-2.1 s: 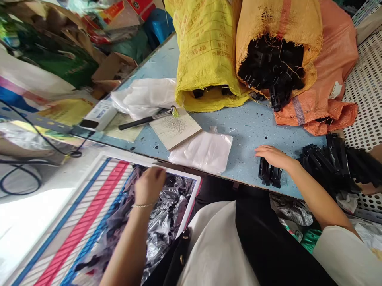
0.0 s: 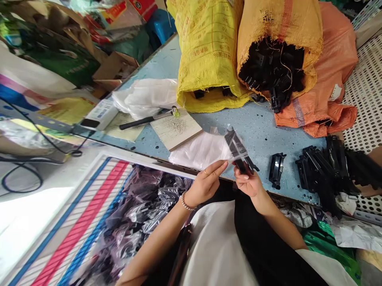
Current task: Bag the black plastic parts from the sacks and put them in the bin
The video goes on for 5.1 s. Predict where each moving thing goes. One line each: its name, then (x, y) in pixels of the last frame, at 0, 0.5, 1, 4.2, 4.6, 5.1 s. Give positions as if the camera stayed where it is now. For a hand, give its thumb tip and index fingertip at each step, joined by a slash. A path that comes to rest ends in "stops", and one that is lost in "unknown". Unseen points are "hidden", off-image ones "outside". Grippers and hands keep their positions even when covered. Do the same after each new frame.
black plastic part: (241, 155) (149, 202) hidden hidden hidden hidden
black plastic part: (276, 169) (276, 169) (261, 165) hidden hidden hidden
small clear plastic bag: (236, 146) (151, 194) hidden hidden hidden hidden
left hand: (218, 178)/(230, 165) (159, 211)/(161, 207) (162, 178)/(161, 181) (277, 74)/(275, 62) (256, 117)/(261, 106) (256, 128)/(251, 115)
right hand: (239, 164)/(234, 169) (269, 165)/(257, 156) (271, 164)/(267, 161) unknown

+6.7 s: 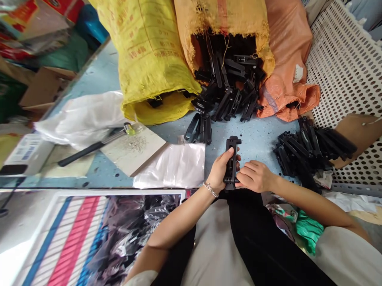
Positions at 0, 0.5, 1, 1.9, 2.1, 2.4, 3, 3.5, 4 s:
black plastic part: (230, 162) (225, 158) (241, 177) (236, 169) stops
black plastic part: (205, 129) (205, 129) (204, 129) (222, 170) (220, 165) (217, 159) (235, 168) stops
black plastic part: hidden hidden hidden hidden hidden (246, 107) (256, 124) (235, 160) (216, 157)
left hand: (234, 148)/(239, 151) (228, 147)/(231, 150) (249, 162)/(244, 157) (226, 150)/(228, 151) unknown
right hand: (234, 187)/(239, 183) (233, 178)/(237, 182) (203, 133)/(210, 135) (229, 153)/(235, 154) (229, 159)/(233, 163) (228, 165)/(233, 170) (253, 130)/(258, 123) (242, 140)/(242, 142) (226, 166)/(229, 171)

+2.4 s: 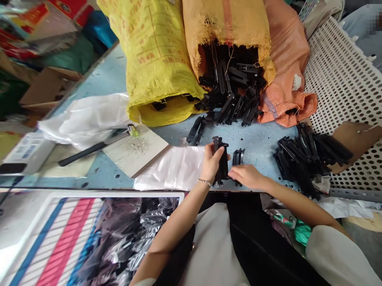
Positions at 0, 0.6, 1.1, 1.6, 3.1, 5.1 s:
black plastic part: (220, 161) (238, 171) stops
black plastic part: (249, 113) (257, 128) (239, 163) (220, 159) hidden (233, 166)
black plastic part: hidden hidden hidden (223, 121) (227, 161) (215, 166)
left hand: (226, 148)/(219, 147) (236, 149)/(232, 140) (243, 155)/(243, 159) (223, 150)/(215, 143) (229, 160)/(228, 150) (216, 161)/(215, 154)
right hand: (230, 168)/(234, 173) (254, 135)/(259, 127) (245, 144)/(244, 145) (229, 169)/(231, 174) (236, 148)/(240, 152) (245, 119)/(249, 119)

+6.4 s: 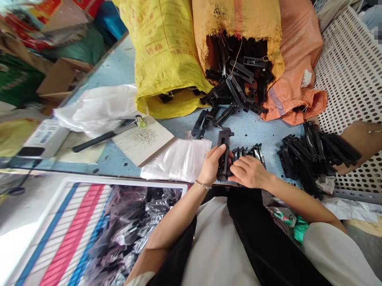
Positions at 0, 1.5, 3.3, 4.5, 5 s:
black plastic part: hidden (234, 157) (230, 162) (208, 165) (173, 213)
small clear plastic bag: hidden hidden hidden (189, 161) (180, 199)
left hand: (226, 145)/(231, 154) (191, 154)/(188, 161) unknown
right hand: (227, 178)/(233, 173) (230, 165)/(227, 167) (238, 170)/(237, 159) (214, 169)/(206, 176) (230, 176)/(227, 170)

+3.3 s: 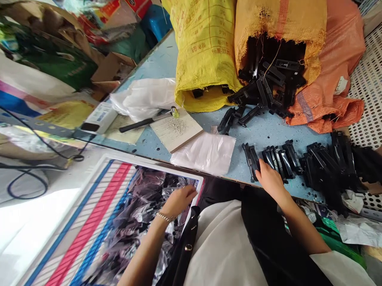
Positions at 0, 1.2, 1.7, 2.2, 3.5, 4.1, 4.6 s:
black plastic part: (282, 162) (282, 162) (282, 162) (282, 162) (282, 162) (282, 162) (274, 165)
black plastic part: (270, 160) (270, 160) (270, 160) (265, 166) (239, 162) (207, 205) hidden
black plastic part: (251, 162) (233, 161) (203, 199) hidden hidden hidden hidden
small clear plastic bag: hidden (216, 154) (208, 188) hidden hidden hidden hidden
small clear plastic bag: hidden hidden hidden hidden (231, 154) (205, 186) hidden
right hand: (258, 171)/(258, 160) (238, 165)/(230, 171) (254, 174)/(250, 169) (265, 161)/(253, 158) (241, 170)/(239, 171) (251, 181)/(246, 170) (276, 171)/(278, 167)

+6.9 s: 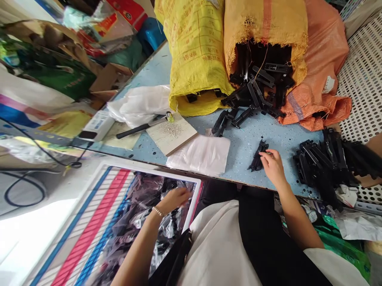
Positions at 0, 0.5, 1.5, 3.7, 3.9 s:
black plastic part: (259, 156) (252, 159) (234, 165) hidden hidden
black plastic part: (242, 117) (242, 117) (242, 117) (249, 123) (249, 143)
right hand: (264, 159)/(258, 156) (257, 168)/(258, 163) (243, 173)/(233, 172) (250, 126)/(245, 123) (249, 142)/(245, 140)

